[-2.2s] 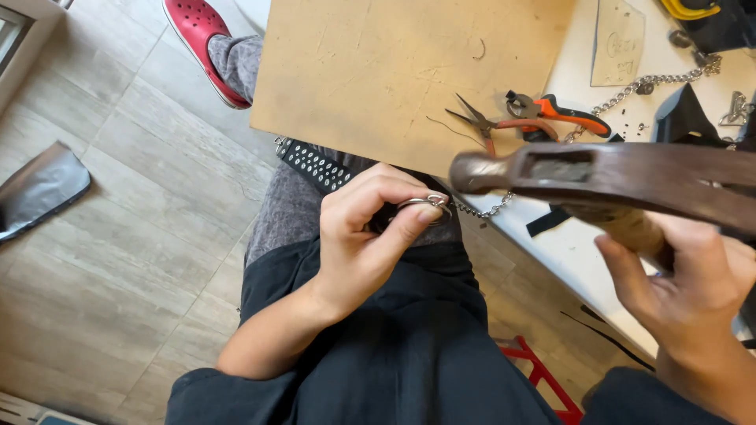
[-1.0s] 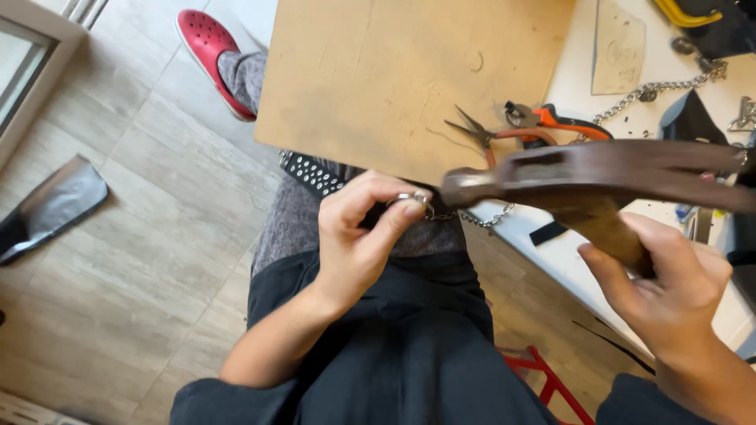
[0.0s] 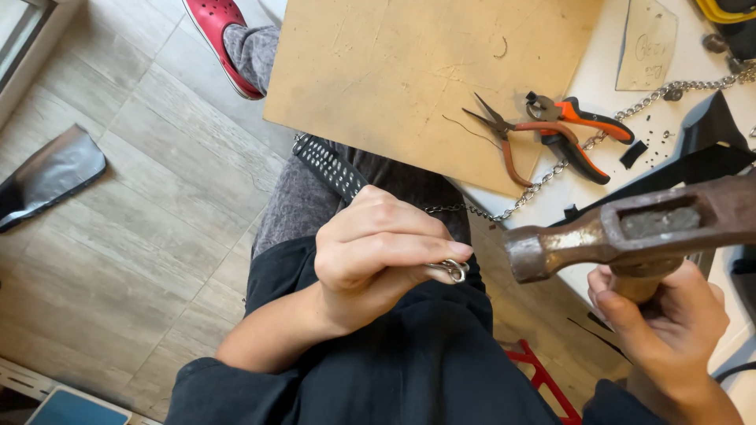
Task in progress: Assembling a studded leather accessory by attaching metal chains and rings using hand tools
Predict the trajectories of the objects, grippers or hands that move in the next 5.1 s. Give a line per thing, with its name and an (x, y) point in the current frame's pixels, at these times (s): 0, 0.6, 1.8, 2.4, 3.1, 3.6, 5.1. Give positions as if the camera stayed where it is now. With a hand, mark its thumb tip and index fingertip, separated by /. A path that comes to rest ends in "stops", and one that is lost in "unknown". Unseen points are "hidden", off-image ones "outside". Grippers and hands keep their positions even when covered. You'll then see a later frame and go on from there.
claw hammer with wooden handle: (647, 242) (634, 264) (582, 228) (610, 36) outside outside outside
studded black leather strap with metal rings: (337, 172) (321, 174) (315, 157) (242, 41) outside outside outside
silver metal chain: (526, 197) (526, 197) (475, 201) (332, 83) outside outside outside
left hand: (444, 260)/(457, 250) (451, 222)/(448, 218) (447, 192)/(443, 181) outside outside outside outside
right hand: (603, 291)/(625, 272) (553, 288)/(577, 262) (533, 262)/(550, 260) (585, 115)/(587, 87) outside outside outside

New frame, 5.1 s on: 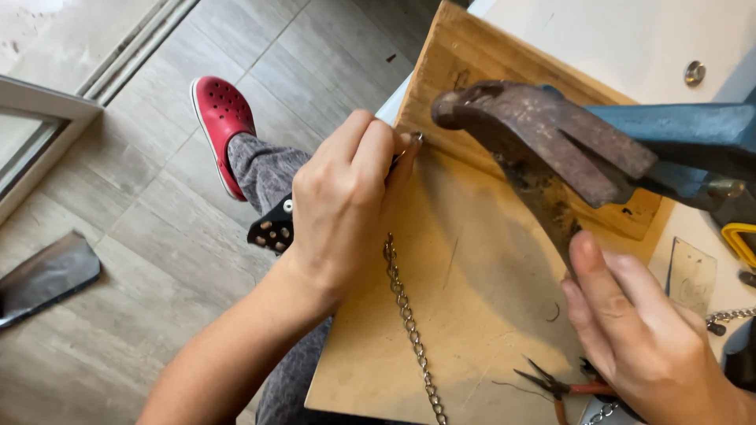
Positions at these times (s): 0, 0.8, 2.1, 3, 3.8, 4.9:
claw hammer with wooden handle: (543, 189) (520, 190) (561, 284) (621, 365) stops
studded black leather strap with metal rings: (274, 227) (278, 223) outside outside outside outside
silver metal chain: (411, 328) (417, 329) outside outside stops
left hand: (406, 137)/(379, 166) (397, 133)/(382, 171) outside outside outside outside
right hand: (567, 290)/(576, 242) (565, 291)/(565, 235) (616, 364)/(614, 328) outside outside outside

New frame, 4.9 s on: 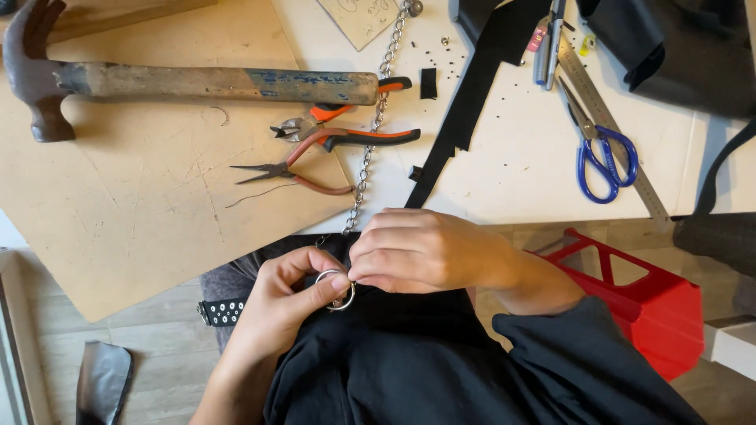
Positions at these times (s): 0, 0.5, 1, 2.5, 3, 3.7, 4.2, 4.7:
studded black leather strap with metal rings: (234, 311) (216, 308) (179, 323) (99, 345) (83, 394) (96, 388) (113, 362) (106, 357)
orange and black cutting pliers: (343, 123) (343, 123) (369, 124) (388, 291) (401, 291) (335, 316) (313, 329) (302, 325)
left hand: (346, 281)/(339, 284) (327, 254)/(330, 259) (284, 262)/(293, 267) (213, 334)/(217, 328) (203, 377)/(196, 380) (212, 400)/(226, 385) (232, 381)/(243, 364) (226, 372)/(232, 366)
right hand: (359, 284)/(351, 273) (354, 171)/(363, 119) (388, 147)/(388, 126) (403, 286)/(389, 288) (409, 318)/(414, 294) (349, 352)/(379, 309) (330, 369)/(364, 298) (322, 364)/(373, 306)

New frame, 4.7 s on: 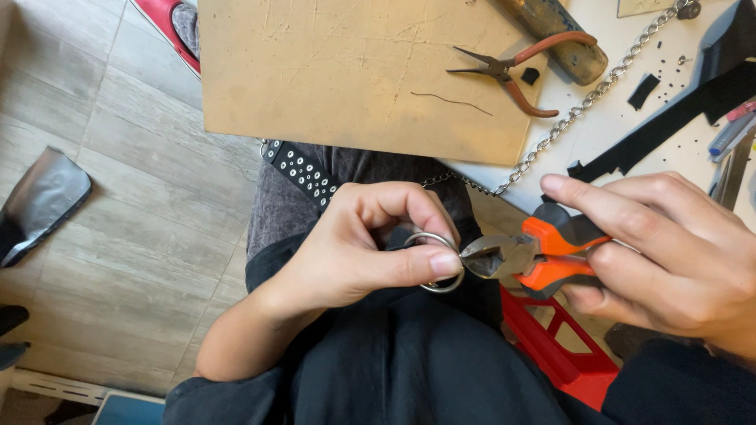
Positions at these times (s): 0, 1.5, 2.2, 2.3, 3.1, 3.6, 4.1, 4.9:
studded black leather strap with metal rings: (305, 172) (311, 167) (310, 170) (310, 170) (312, 169) (303, 169) (298, 195) (256, 241)
silver metal chain: (561, 126) (509, 182) (509, 182) (510, 182) (510, 181) (556, 148) (556, 148) (514, 243)
orange and black cutting pliers: (546, 254) (571, 277) (565, 280) (566, 279) (560, 276) (693, 51) (673, 63) (673, 63)
left hand: (455, 261)/(441, 256) (443, 302)/(455, 280) (450, 306)/(462, 294) (453, 305)/(466, 292) (459, 292)/(465, 283) (424, 204)/(421, 196) (395, 207)/(400, 201) (367, 262)/(376, 258)
right hand: (575, 304)/(622, 272) (577, 340)/(583, 276) (567, 334)/(580, 272) (565, 338)/(576, 270) (561, 315)/(617, 295) (670, 83)/(691, 96) (596, 143)/(611, 120) (384, 289)/(377, 250)

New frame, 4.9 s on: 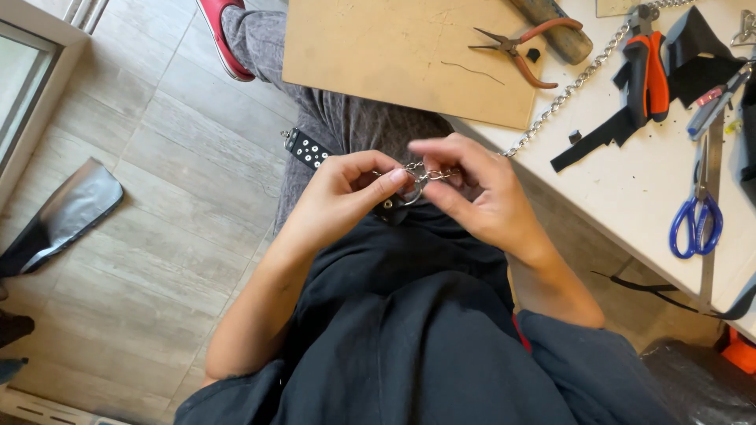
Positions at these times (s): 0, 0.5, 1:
studded black leather strap with metal rings: (317, 157) (321, 183) (313, 190)
left hand: (407, 176)/(413, 180) (428, 179)/(431, 203) (437, 199)/(443, 195)
right hand: (425, 186)/(418, 157) (432, 200)/(430, 193) (447, 198)/(451, 195)

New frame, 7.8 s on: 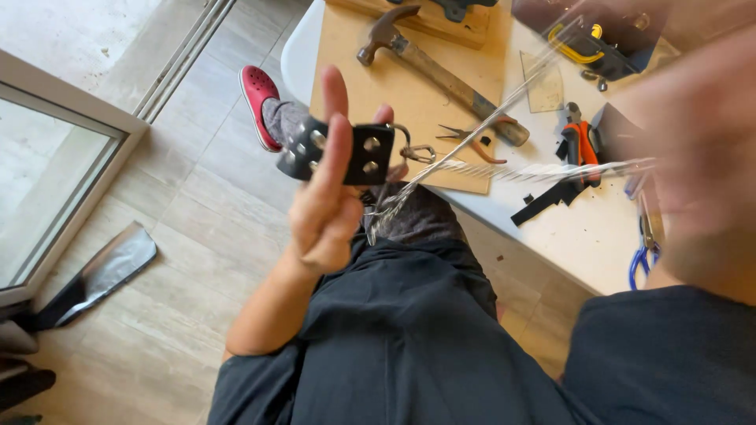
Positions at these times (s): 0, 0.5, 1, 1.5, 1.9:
studded black leather strap with metal rings: (343, 153) (354, 193) (334, 216) (348, 230) (349, 231)
silver metal chain: hidden (421, 200) (424, 230) (406, 242) (411, 250)
left hand: (360, 190)/(346, 129) (396, 253)/(384, 200) (392, 264)/(388, 256) (409, 280)/(412, 278) (417, 281)/(419, 275)

